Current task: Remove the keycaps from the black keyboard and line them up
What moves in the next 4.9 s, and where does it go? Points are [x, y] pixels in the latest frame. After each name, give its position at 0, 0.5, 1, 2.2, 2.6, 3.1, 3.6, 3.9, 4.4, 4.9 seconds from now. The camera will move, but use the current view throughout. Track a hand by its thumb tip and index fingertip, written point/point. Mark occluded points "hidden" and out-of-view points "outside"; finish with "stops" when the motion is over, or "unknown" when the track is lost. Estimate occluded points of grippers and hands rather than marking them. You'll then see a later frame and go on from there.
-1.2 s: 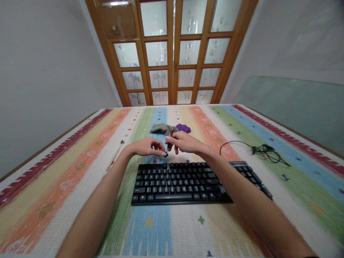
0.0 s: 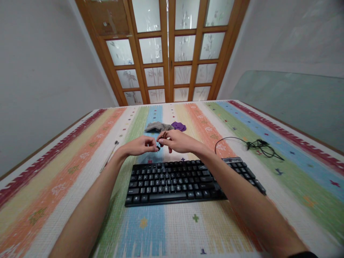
wire keycap puller: [163, 136] [165, 131] [166, 129] [169, 127] [168, 128] [169, 128] [169, 128] [169, 128] [169, 133] [169, 132]
black keycap: [158, 148] [157, 142] [158, 140] [162, 141] [163, 141] [162, 141] [163, 140] [163, 140] [160, 149] [157, 152]
left hand: [159, 150]/[153, 152] [158, 143]/[153, 145] [159, 143]/[154, 143] [160, 142]/[159, 138] [163, 143]/[161, 140] [163, 146]/[160, 141] [165, 144]/[161, 141] [163, 143]/[159, 139] [161, 152]/[158, 151] [157, 155]/[157, 154]
right hand: [159, 142]/[159, 149] [162, 135]/[158, 138] [163, 132]/[160, 137] [165, 130]/[163, 136] [165, 132]/[164, 138] [166, 131]/[165, 138] [166, 131]/[165, 138] [165, 131]/[164, 138] [168, 135]/[168, 142] [168, 134]/[169, 142]

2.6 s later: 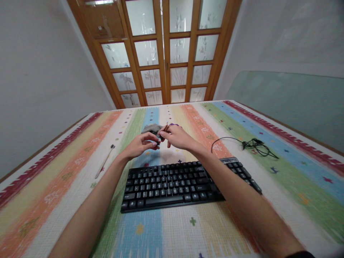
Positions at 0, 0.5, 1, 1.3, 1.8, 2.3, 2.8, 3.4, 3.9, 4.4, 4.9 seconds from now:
black keycap: [158, 144] [158, 144] [159, 143] [158, 143] [156, 152] [154, 154] [153, 150] [151, 146] stops
left hand: [159, 145]/[158, 142] [159, 149]/[156, 143] [161, 146]/[157, 143] [159, 145]/[155, 142] [157, 154]/[154, 153] [153, 157]/[154, 156] [153, 153]/[153, 152] [150, 148]/[151, 147] [148, 146]/[149, 144] stops

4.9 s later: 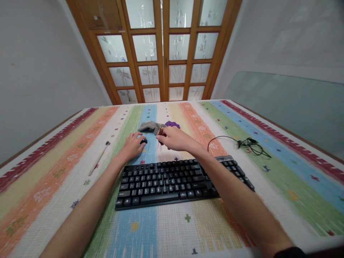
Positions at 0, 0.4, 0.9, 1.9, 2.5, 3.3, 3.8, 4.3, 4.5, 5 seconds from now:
wire keycap puller: [161, 135] [155, 138] [156, 149] [148, 155] [157, 145] [166, 149] [172, 153] [173, 156] [176, 157] [177, 154]
black keycap: hidden hidden hidden hidden [154, 160] [156, 165] [159, 168] [159, 167] [162, 167] [157, 151]
left hand: [144, 144]/[146, 140] [131, 129]/[134, 126] [145, 163]/[148, 164] [146, 166]/[150, 167] [146, 166]/[150, 168] [156, 169]/[158, 161] [159, 172]/[158, 163] [159, 167]/[159, 166] [159, 165]/[160, 166] [155, 151]/[155, 151]
right hand: [158, 137]/[159, 144] [150, 143]/[155, 148] [149, 156]/[154, 158] [145, 161]/[149, 160] [151, 147]/[154, 155] [161, 157]/[159, 160] [165, 160]/[163, 163] [169, 159]/[166, 160] [172, 160]/[168, 159] [180, 155]/[175, 153]

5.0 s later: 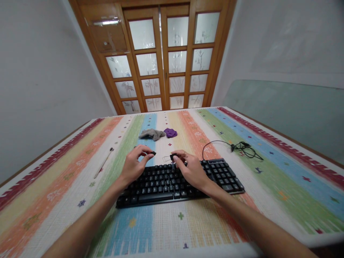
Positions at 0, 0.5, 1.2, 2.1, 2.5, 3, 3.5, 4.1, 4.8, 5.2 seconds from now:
wire keycap puller: [172, 157] [175, 157] [175, 159] [175, 161] [175, 161] [174, 162] [171, 161] [167, 155] [154, 160] [159, 148]
black keycap: [154, 153] [150, 153] [148, 147] stops
left hand: [152, 154]/[152, 154] [151, 155]/[152, 156] [149, 150]/[151, 147] [149, 148]/[151, 146] [149, 148]/[151, 146] [148, 148]/[149, 145] [154, 174]/[156, 167] [159, 192]/[160, 175] stops
right hand: [175, 157]/[171, 156] [178, 157]/[174, 157] [178, 158]/[174, 157] [178, 160]/[174, 160] [177, 160]/[174, 161] [177, 161]/[173, 161] [171, 163]/[169, 162] [161, 158]/[163, 162] [147, 165]/[153, 163] [155, 150]/[161, 159]

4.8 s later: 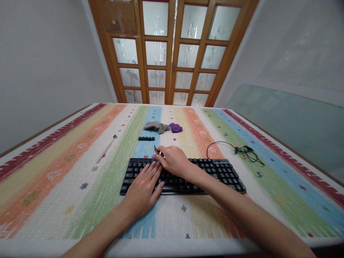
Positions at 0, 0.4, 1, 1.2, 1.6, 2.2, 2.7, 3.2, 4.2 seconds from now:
wire keycap puller: [159, 153] [166, 141] [178, 148] [183, 149] [191, 153] [196, 151] [194, 153] [193, 155] [190, 156]
black keycap: hidden [162, 159] [171, 161] [174, 163] [183, 164] [180, 153] [161, 137] [156, 138] [158, 138]
left hand: [162, 184]/[163, 167] [162, 183]/[163, 168] [167, 164]/[164, 155] [173, 167]/[171, 155] [179, 168]/[177, 156] [175, 154]/[175, 153] [159, 139]/[159, 138] [154, 139]/[154, 139] [158, 152]/[158, 149]
right hand: [153, 156]/[158, 155] [161, 143]/[166, 152] [176, 149]/[173, 153] [181, 153]/[177, 154] [190, 155]/[184, 156] [192, 153]/[189, 156] [189, 157]/[187, 160] [188, 158]/[186, 163] [187, 159]/[184, 160]

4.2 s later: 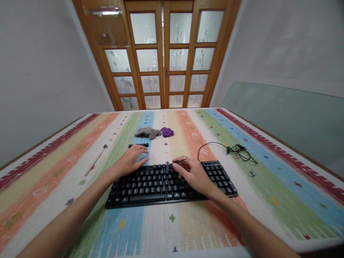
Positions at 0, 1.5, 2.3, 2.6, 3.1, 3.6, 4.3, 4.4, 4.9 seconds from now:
wire keycap puller: [177, 161] [156, 148] [169, 161] [170, 162] [175, 160] [175, 162] [175, 163] [175, 163] [172, 161]
black keycap: hidden [155, 165] [157, 169] [159, 170] [156, 158] [150, 146] stops
left hand: [147, 159]/[148, 155] [153, 173]/[153, 159] [155, 174]/[157, 169] [157, 176]/[159, 172] [154, 159]/[155, 158] [150, 147]/[151, 147] [149, 147]/[151, 144] [148, 147]/[151, 143] [156, 173]/[158, 170]
right hand: [174, 165]/[172, 166] [152, 149]/[156, 157] [167, 164]/[165, 164] [166, 167]/[165, 167] [170, 163]/[170, 166] [170, 166]/[169, 166] [169, 167]/[168, 165] [170, 167]/[169, 164] [169, 162]/[169, 164]

